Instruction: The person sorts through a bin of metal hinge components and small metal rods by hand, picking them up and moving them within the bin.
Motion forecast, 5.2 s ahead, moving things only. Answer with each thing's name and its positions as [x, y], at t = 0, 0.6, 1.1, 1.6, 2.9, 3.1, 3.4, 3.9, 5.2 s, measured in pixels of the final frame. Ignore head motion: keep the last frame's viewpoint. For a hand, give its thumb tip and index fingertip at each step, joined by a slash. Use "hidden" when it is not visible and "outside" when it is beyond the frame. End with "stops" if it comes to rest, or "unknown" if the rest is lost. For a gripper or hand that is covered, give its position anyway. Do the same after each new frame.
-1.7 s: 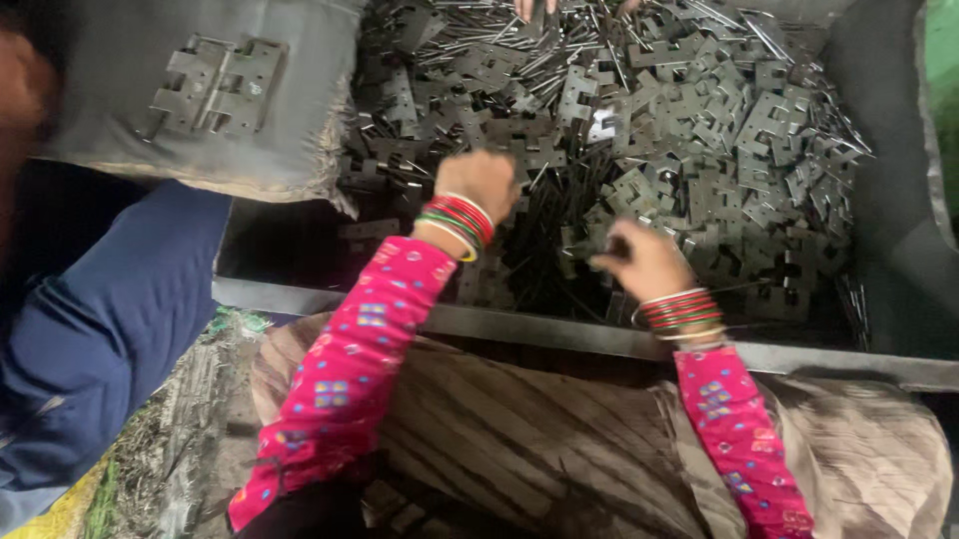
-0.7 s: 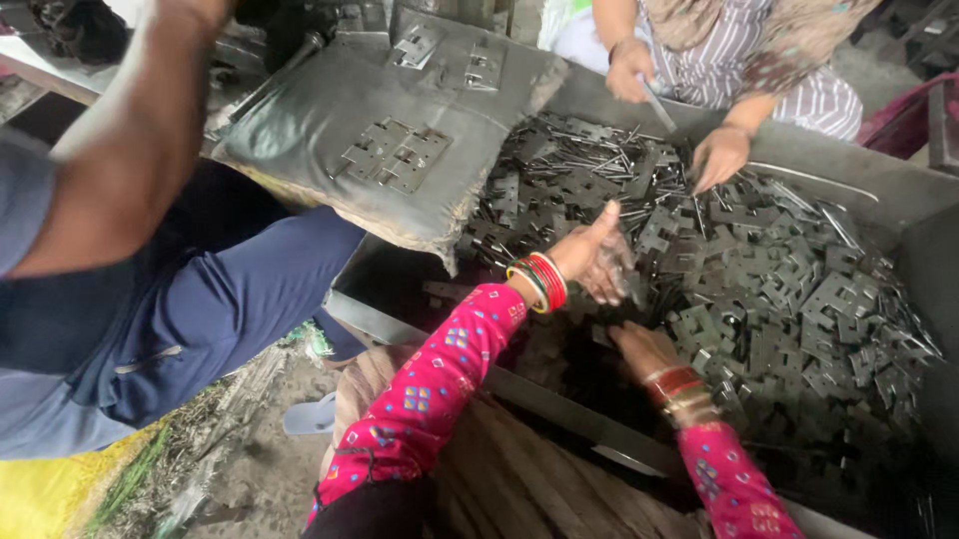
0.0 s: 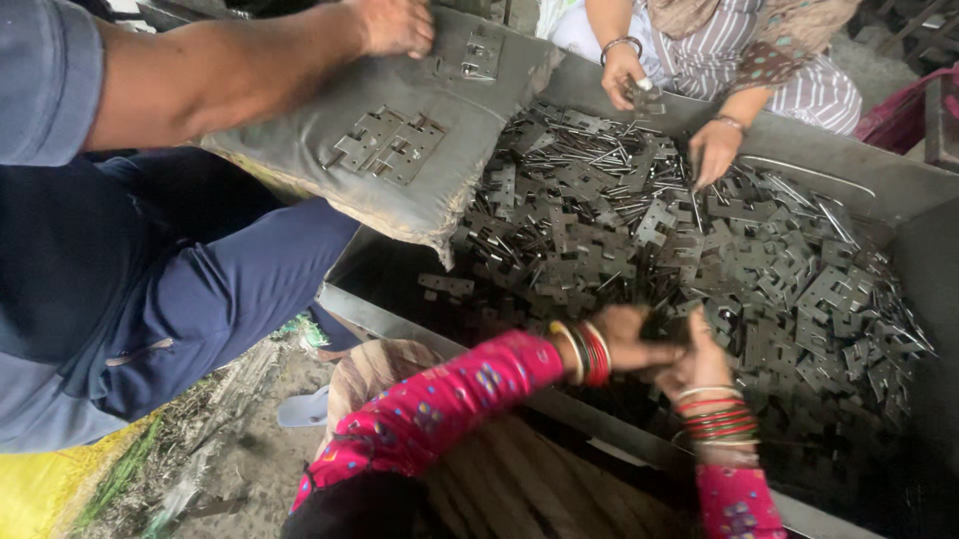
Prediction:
notched steel hinge leaf: [659, 322] [422, 82] [413, 146] hidden hidden hidden hidden hidden hidden
notched steel hinge leaf: hidden hidden hidden [576, 265] [654, 286] [649, 300] [479, 114] [453, 135] hidden
notched steel hinge leaf: hidden hidden hidden [681, 315] [701, 337] [663, 316] hidden hidden hidden
notched steel hinge leaf: hidden hidden hidden hidden hidden hidden hidden [683, 332] [739, 336]
left hand: [669, 339]/[646, 317] [395, 91]/[394, 92] [565, 172]/[543, 162] [588, 301]/[587, 294] [641, 298]/[644, 271] [641, 303]/[647, 282] [475, 146]/[473, 134] [611, 254]/[604, 243] [596, 263]/[589, 252]
right hand: [694, 321]/[664, 321] [621, 365]/[637, 328] [621, 356]/[647, 327] [688, 321]/[694, 315] [719, 311]/[697, 310] [690, 301]/[661, 297] [650, 380]/[653, 342] [683, 357]/[680, 330] [746, 325]/[732, 326]

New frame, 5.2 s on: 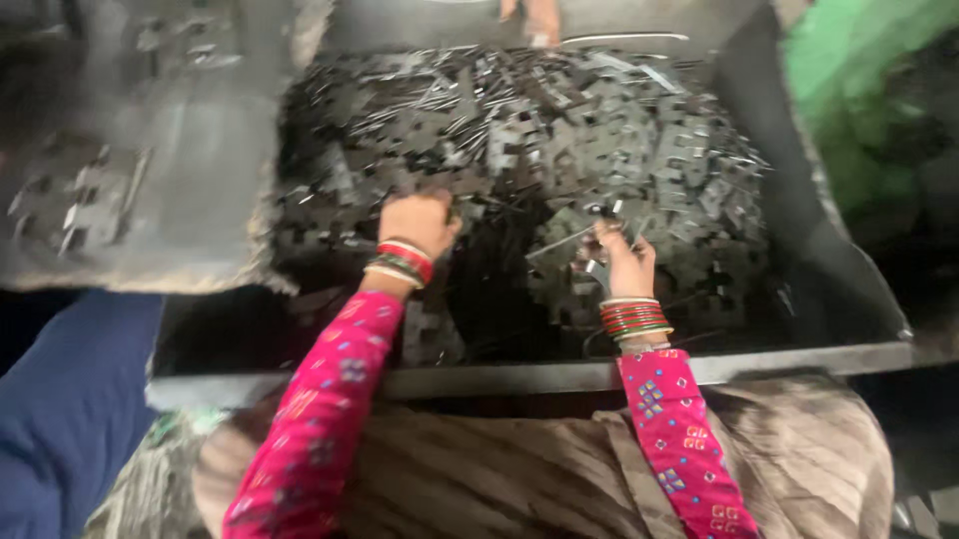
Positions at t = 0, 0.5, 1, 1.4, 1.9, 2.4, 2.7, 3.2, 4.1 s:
notched steel hinge leaf: [437, 192] [396, 168] [500, 239] [193, 107] [165, 184] stops
notched steel hinge leaf: [602, 240] [589, 267] [532, 255] hidden hidden hidden hidden hidden hidden
notched steel hinge leaf: hidden hidden hidden hidden hidden hidden [460, 216] [444, 206] [512, 222]
notched steel hinge leaf: hidden hidden hidden hidden [568, 240] [607, 231] [511, 301] [616, 263] hidden
left hand: [450, 222]/[439, 214] [412, 144]/[415, 151] [489, 234]/[485, 219] [203, 138]/[182, 88] [433, 220]/[430, 223] [445, 263]/[445, 265] [471, 249]/[456, 234] [435, 169]/[438, 178] [490, 245]/[501, 215]
right hand: [604, 227]/[594, 233] [585, 243]/[572, 237] [554, 232]/[537, 244] [581, 244]/[603, 230] [589, 228]/[585, 224] [581, 247]/[577, 241] [525, 308]/[527, 300] [616, 235]/[601, 232] [557, 234]/[581, 215]

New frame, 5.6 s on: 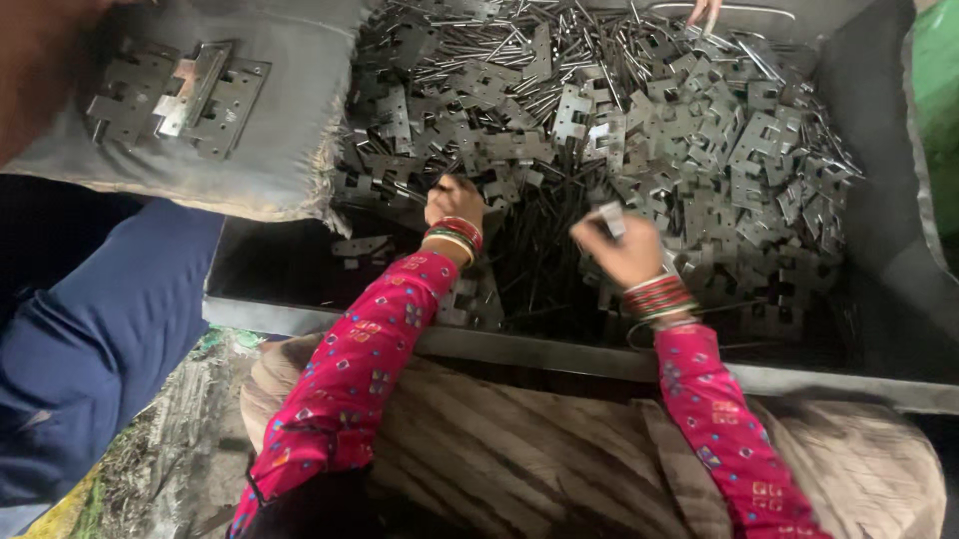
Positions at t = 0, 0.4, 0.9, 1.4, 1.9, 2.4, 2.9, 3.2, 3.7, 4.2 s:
notched steel hinge leaf: hidden [492, 148] [583, 180] [583, 179] [305, 17] [218, 51] hidden hidden hidden hidden
notched steel hinge leaf: [607, 220] [585, 239] [641, 241] hidden hidden hidden hidden hidden hidden hidden
notched steel hinge leaf: hidden hidden hidden hidden hidden hidden hidden [498, 181] [509, 139] [581, 201]
notched steel hinge leaf: hidden hidden hidden hidden [647, 201] [696, 208] [696, 217] [531, 221] [692, 197] [599, 213]
left hand: [461, 189]/[452, 185] [480, 158]/[477, 162] [592, 193]/[579, 175] [561, 201]/[565, 171] [304, 55]/[290, 24] [342, 50]/[329, 26] [480, 214]/[474, 217] [501, 219]/[480, 198] [506, 111]/[514, 129] [572, 226]/[563, 208]
right hand: [581, 231]/[591, 224] [579, 263]/[589, 249] [658, 215]/[636, 213] [612, 212]/[628, 196] [647, 209]/[655, 203] [679, 204]/[691, 190] [681, 208]/[668, 207] [534, 241]/[553, 229] [667, 189]/[667, 192] [609, 204]/[584, 216]

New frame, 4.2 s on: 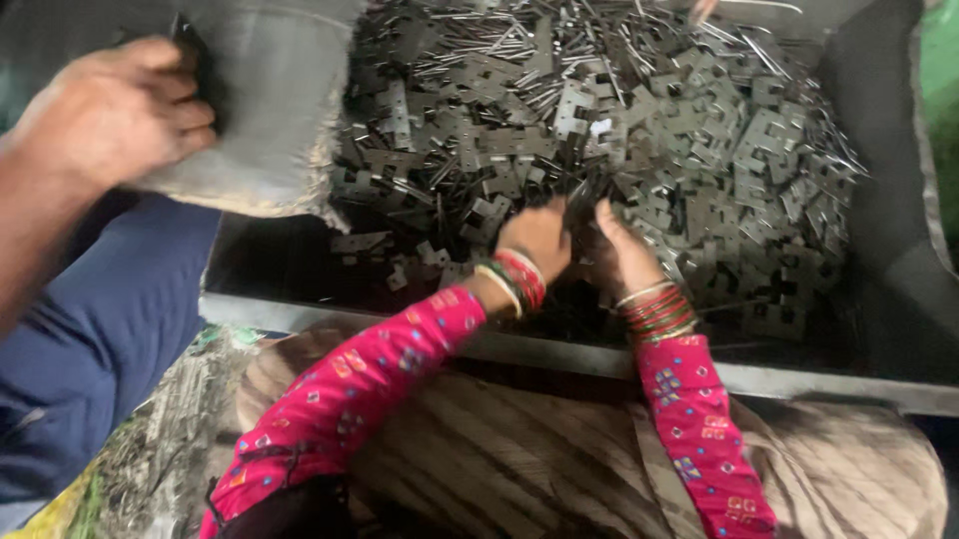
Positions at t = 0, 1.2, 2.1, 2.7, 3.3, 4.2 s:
notched steel hinge leaf: [575, 205] [233, 51] hidden hidden hidden hidden
notched steel hinge leaf: hidden [729, 227] [597, 211] [665, 239] hidden hidden
notched steel hinge leaf: hidden [495, 204] [489, 202] [530, 196] [525, 154] [251, 48]
left hand: [567, 230]/[558, 213] [493, 258]/[491, 249] [483, 247]/[478, 240] [514, 196]/[525, 183] [513, 172]/[501, 169] [508, 223]/[493, 218]
right hand: [604, 208]/[579, 220] [775, 189]/[749, 190] [579, 223]/[592, 212] [671, 208]/[663, 205] [601, 204]/[585, 201] [662, 192]/[672, 187]

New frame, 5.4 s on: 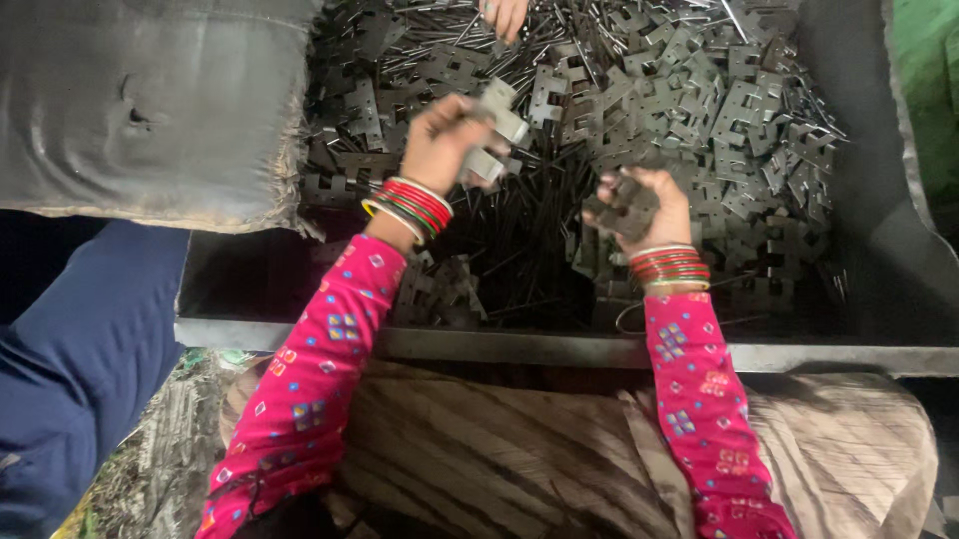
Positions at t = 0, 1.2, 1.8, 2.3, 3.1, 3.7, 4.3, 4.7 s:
notched steel hinge leaf: [494, 132] [188, 94] hidden hidden hidden hidden hidden hidden
notched steel hinge leaf: hidden [600, 194] [547, 205] [515, 236] [563, 212] hidden hidden hidden
notched steel hinge leaf: hidden hidden hidden [458, 176] [549, 207] [155, 49] [170, 102] [170, 102]
notched steel hinge leaf: hidden hidden hidden hidden hidden hidden [656, 226] [717, 183]
left hand: [489, 129]/[493, 121] [462, 216]/[464, 210] [453, 250]/[458, 243] [456, 140]/[453, 133] [559, 211]/[537, 192] [163, 70]/[131, 24] [471, 265]/[463, 257] [512, 264]/[492, 225]
right hand: [631, 174]/[618, 172] [588, 193]/[605, 181] [539, 230]/[534, 220] [517, 253]/[518, 232] [582, 184]/[554, 199] [622, 239]/[637, 206] [638, 244]/[664, 227] [716, 182]/[722, 164]

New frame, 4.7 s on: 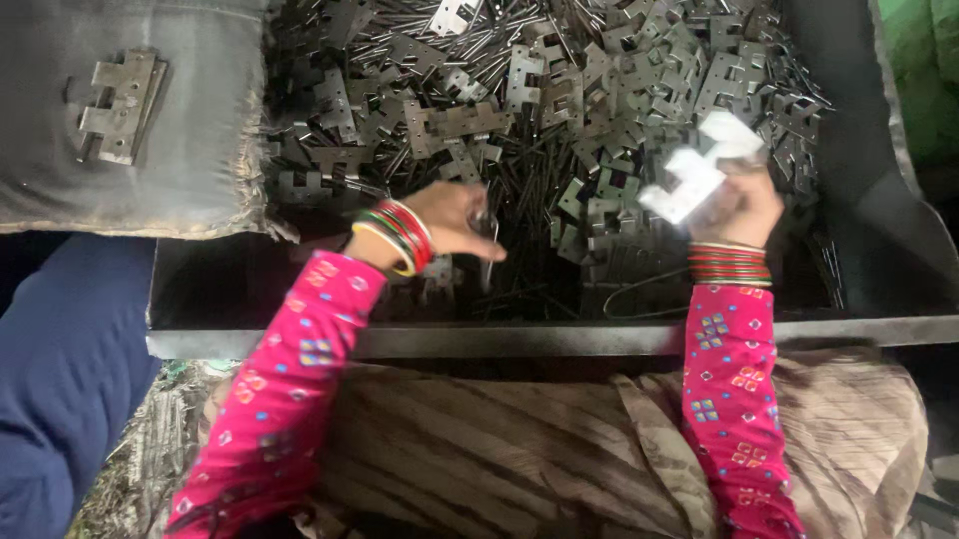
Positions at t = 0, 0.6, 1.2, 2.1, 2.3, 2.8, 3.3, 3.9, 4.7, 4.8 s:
notched steel hinge leaf: [698, 168] [520, 224] [632, 190] hidden hidden hidden hidden hidden hidden hidden
notched steel hinge leaf: [489, 232] [463, 162] [475, 146] [97, 53] [69, 61] [77, 107] hidden hidden hidden hidden
notched steel hinge leaf: hidden hidden hidden hidden [607, 200] [698, 128] [557, 207] [657, 191] hidden hidden
notched steel hinge leaf: hidden hidden hidden hidden hidden hidden [470, 168] [461, 115] [403, 68] [339, 29]
notched steel hinge leaf: hidden hidden hidden hidden hidden hidden hidden hidden [609, 220] [618, 202]
left hand: [494, 258]/[474, 219] [462, 134]/[464, 150] [483, 138]/[485, 135] [80, 77]/[58, 32] [90, 71]/[52, 42] [460, 260]/[460, 248] [473, 229]/[469, 215] [431, 132]/[443, 91] [389, 118]/[387, 85] [311, 82]/[307, 53]
right hand: [697, 167]/[704, 147] [529, 246]/[540, 224] [654, 148]/[633, 154] [597, 218]/[605, 196] [592, 215]/[601, 192] [704, 151]/[708, 135] [560, 223]/[574, 217] [681, 148]/[664, 160] [607, 223]/[620, 208] [608, 207]/[620, 193]

